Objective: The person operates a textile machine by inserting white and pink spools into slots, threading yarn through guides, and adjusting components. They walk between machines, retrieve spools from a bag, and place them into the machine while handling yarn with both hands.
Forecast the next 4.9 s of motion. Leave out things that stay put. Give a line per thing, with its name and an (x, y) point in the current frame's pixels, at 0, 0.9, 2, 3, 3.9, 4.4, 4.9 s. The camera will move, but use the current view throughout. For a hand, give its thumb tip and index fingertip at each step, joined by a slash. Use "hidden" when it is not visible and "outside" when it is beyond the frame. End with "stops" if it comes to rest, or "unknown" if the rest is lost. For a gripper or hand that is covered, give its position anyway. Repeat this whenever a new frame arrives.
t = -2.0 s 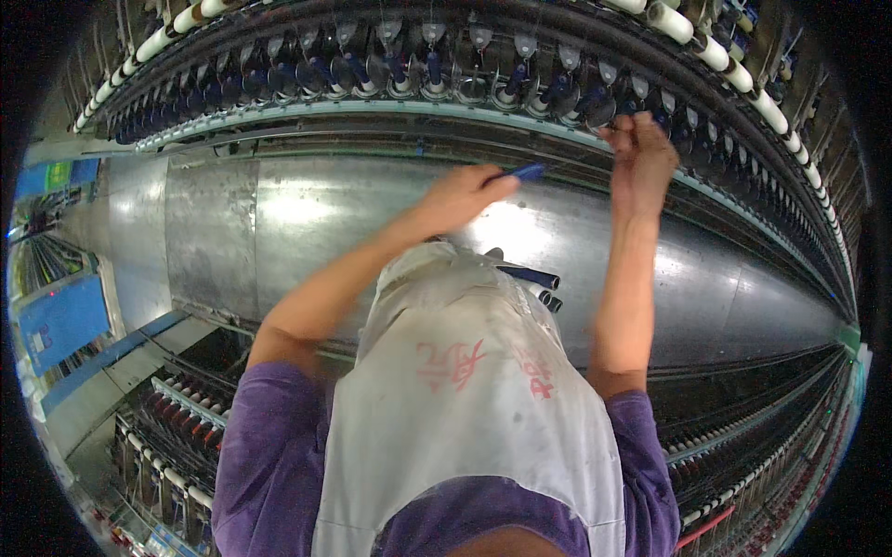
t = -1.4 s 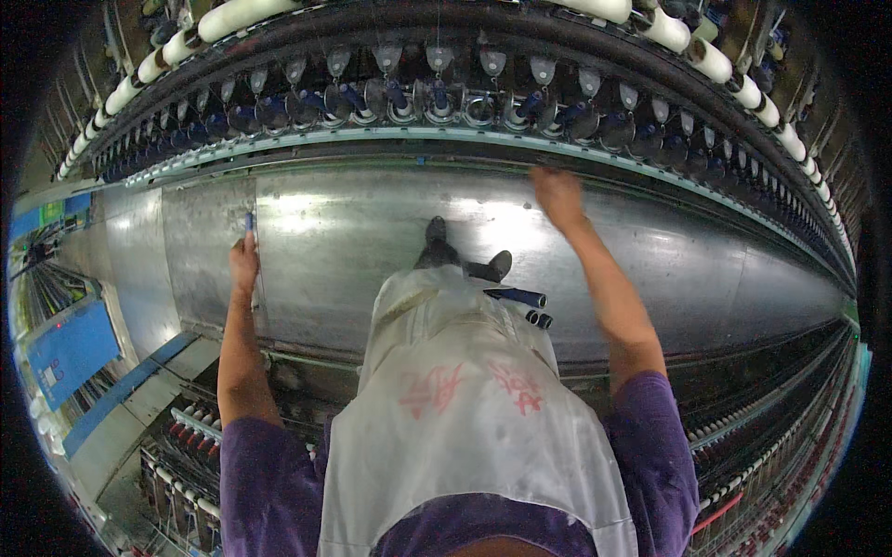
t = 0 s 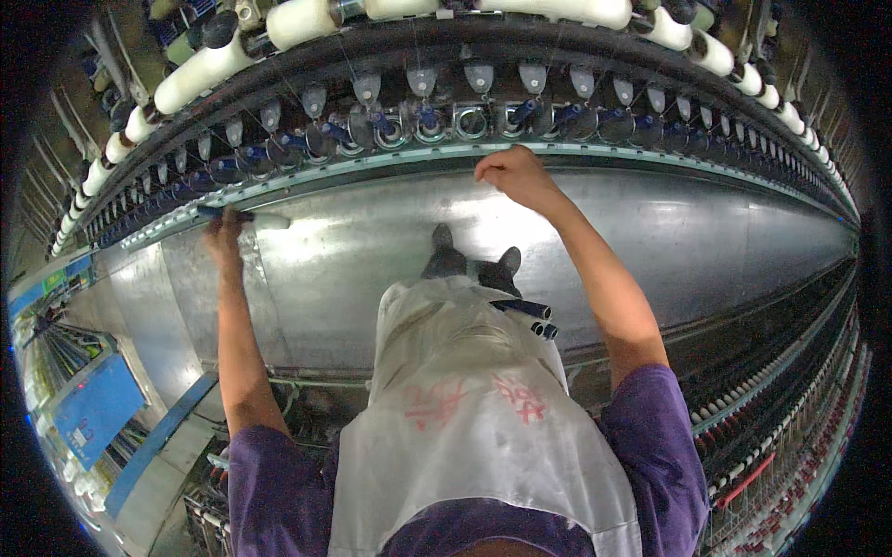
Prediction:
blue bobbin with a little white yarn: (243, 217) (480, 106) hidden hidden hidden hidden hidden
white segmented roller: (446, 4) (446, 4) (605, 185) (485, 72) hidden hidden hidden
left hand: (231, 206)/(232, 212) (492, 111)/(482, 98) (605, 208)/(642, 164) (496, 90)/(567, 50) (614, 175)/(623, 156) (723, 219)/(728, 220) (774, 294)/(775, 297)

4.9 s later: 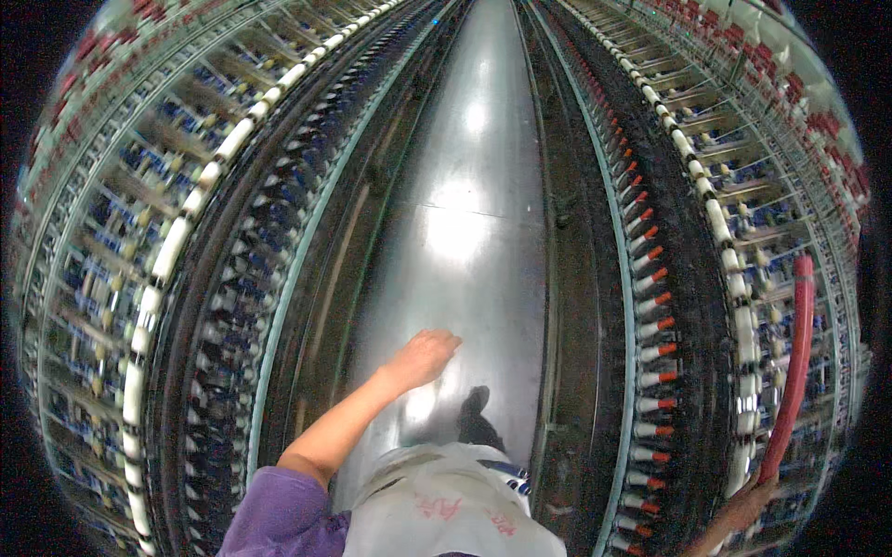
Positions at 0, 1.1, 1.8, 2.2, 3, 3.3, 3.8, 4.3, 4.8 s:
pink tube: (796, 376) (569, 35) outside outside outside stops
empty blue bobbin tube: hidden hidden hidden hidden (489, 11) (479, 11) (471, 7) (470, 10) (460, 11)
left hand: (445, 358)/(454, 344) (532, 118)/(537, 122) (515, 60)/(520, 62) (513, 41)/(516, 44) (482, 4)/(484, 8) (468, 12)/(472, 15) (470, 10)/(466, 6) (473, 11)/(470, 10) (460, 10)/(456, 11)
right hand: (759, 475)/(773, 476) (596, 91)/(603, 97) (536, 21)/(538, 24) (573, 7)/(579, 5) (539, 3)/(540, 5) (485, 7)/(485, 10) (476, 5)/(476, 8) (476, 4)/(475, 8) (486, 15)/(488, 18)

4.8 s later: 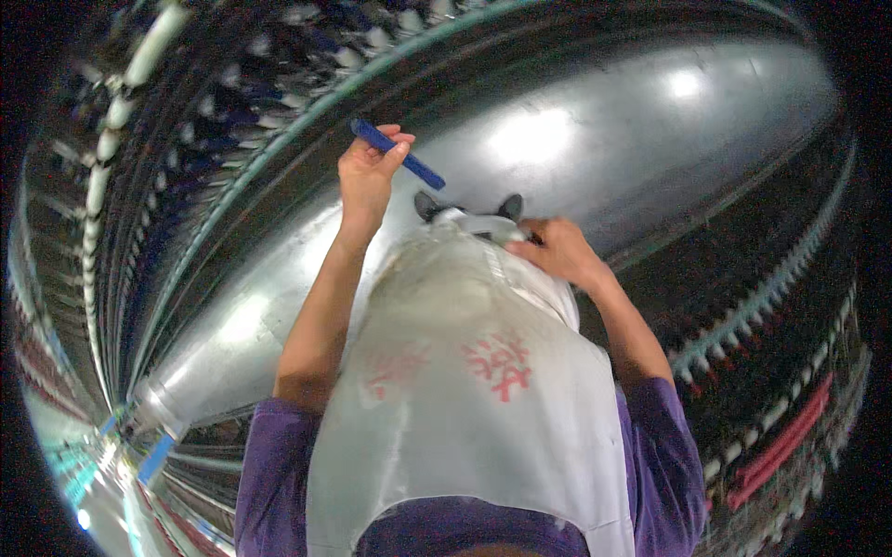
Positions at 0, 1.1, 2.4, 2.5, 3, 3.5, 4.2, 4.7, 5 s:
empty blue bobbin tube: (397, 153) (303, 67) hidden hidden hidden hidden hidden hidden hidden
full white yarn bobbin: hidden (542, 242) (454, 140) (406, 146) (267, 168) (479, 183) (671, 389) stops
left hand: (404, 142)/(398, 128) (305, 55)/(299, 59) (397, 83)/(431, 87) (356, 79)/(392, 77) (220, 102)/(305, 58) (456, 185)/(521, 188) (465, 214)/(466, 186) (295, 169)/(309, 164) (514, 216)/(531, 191)
right hand: (513, 241)/(527, 237) (529, 230)/(550, 237) (487, 206)/(487, 163) (478, 219)/(479, 157) (436, 192)/(427, 195) (622, 14)/(620, 12) (401, 47)/(402, 56) (431, 3)/(427, 6) (411, 5)/(410, 21)

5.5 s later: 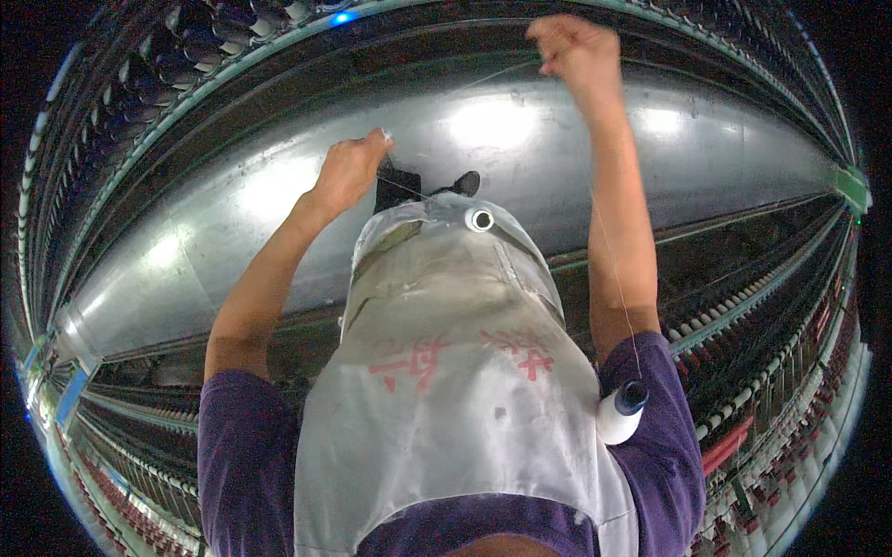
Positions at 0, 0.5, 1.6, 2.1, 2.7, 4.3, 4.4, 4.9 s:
slim white yarn bobbin: (478, 219) (493, 212) (522, 150) (503, 192) (481, 240) (531, 130) stops
left hand: (377, 150)/(379, 147) (371, 156)/(376, 154) (494, 166)/(499, 149) (452, 225)/(457, 219) (500, 238)/(498, 236) (256, 0)/outside (245, 18)/(260, 13) (313, 28)/(330, 25)
right hand: (534, 29)/(528, 29) (477, 174)/(475, 186) (614, 118)/(607, 116) (629, 99)/(621, 97) (556, 63)/(546, 67) (451, 80)/(469, 57) (435, 74)/(463, 48) (470, 23)/(456, 24)

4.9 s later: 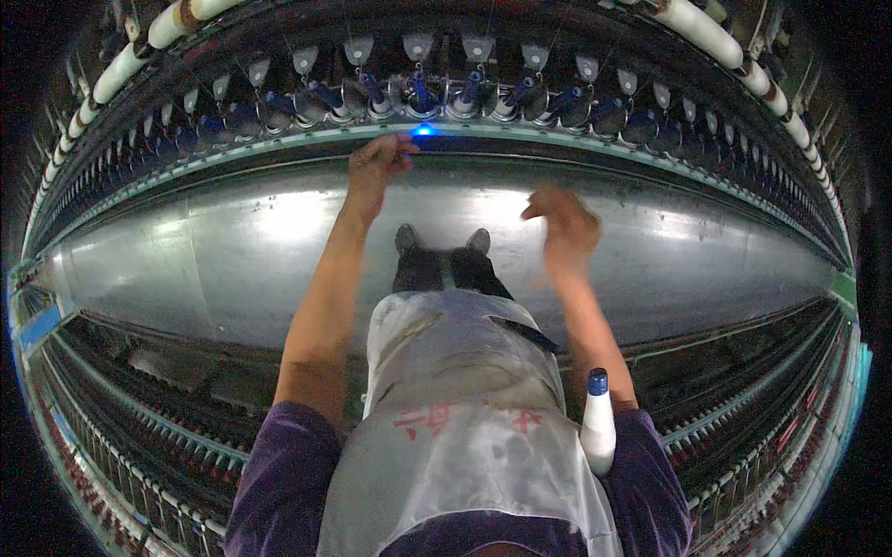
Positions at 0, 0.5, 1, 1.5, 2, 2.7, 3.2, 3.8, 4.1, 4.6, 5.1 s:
full white yarn bobbin: (598, 422) (598, 422) (598, 422) (598, 422) (598, 422) (598, 422) (598, 422) (598, 422) (598, 422) (536, 346) hidden
white segmented roller: hidden hidden hidden hidden hidden outside outside (508, 419) (508, 409) (474, 271) outside
left hand: (394, 139)/(409, 138) (416, 129)/(421, 127) (403, 124)/(396, 125) (402, 90)/(401, 90) (406, 101)/(416, 103) (342, 92)/(334, 63) outside (429, 463)/(490, 494) (430, 465)/(484, 483) (449, 319)/(500, 268) (312, 20)/outside
right hand: (543, 204)/(531, 200) (567, 211)/(557, 206) (548, 160)/(546, 158) (536, 154)/(530, 149) (520, 192)/(508, 180) (494, 51)/(482, 47) (471, 68)/(477, 65) outside (468, 40)/(480, 42) (532, 378)/(530, 360) (442, 302)/(453, 301)

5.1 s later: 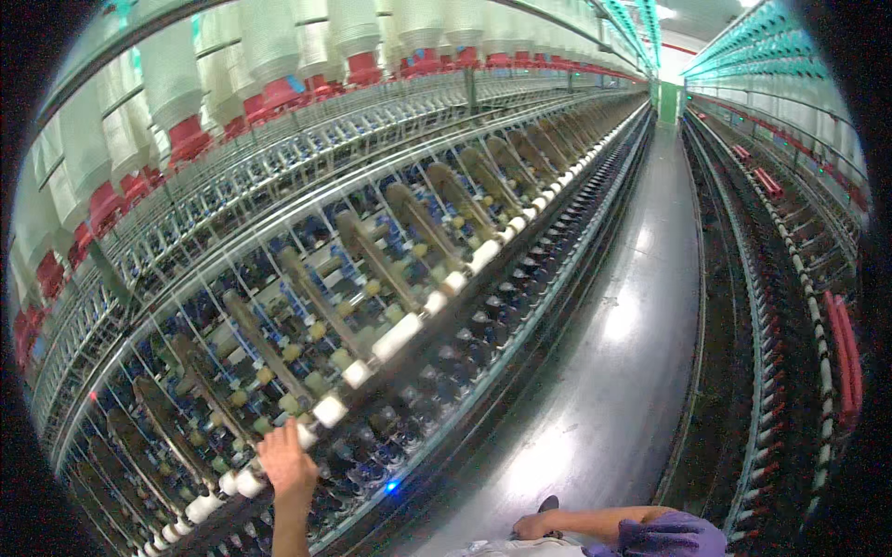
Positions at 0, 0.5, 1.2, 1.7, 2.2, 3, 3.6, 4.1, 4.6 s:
pink tube: hidden hidden hidden hidden (688, 393) (706, 268) (681, 200) (646, 170) (651, 168)
pair of pink tubes: (843, 355) (843, 355) (843, 355) (843, 355) (843, 355) (843, 315) (686, 183) (647, 157) (649, 156)
white segmented roller: (288, 446) (354, 364) hidden hidden hidden hidden hidden hidden hidden
left hand: (296, 454)/(290, 422) (283, 439)/(277, 417) (478, 443)/(474, 430) (636, 472)/(642, 466) (677, 411)/(687, 394) (711, 274)/(712, 280) (688, 202)/(689, 206) (652, 171)/(653, 172) (658, 167)/(657, 168)
right hand: (510, 545)/(519, 539) (596, 474)/(601, 472) (766, 484)/(768, 476) unknown

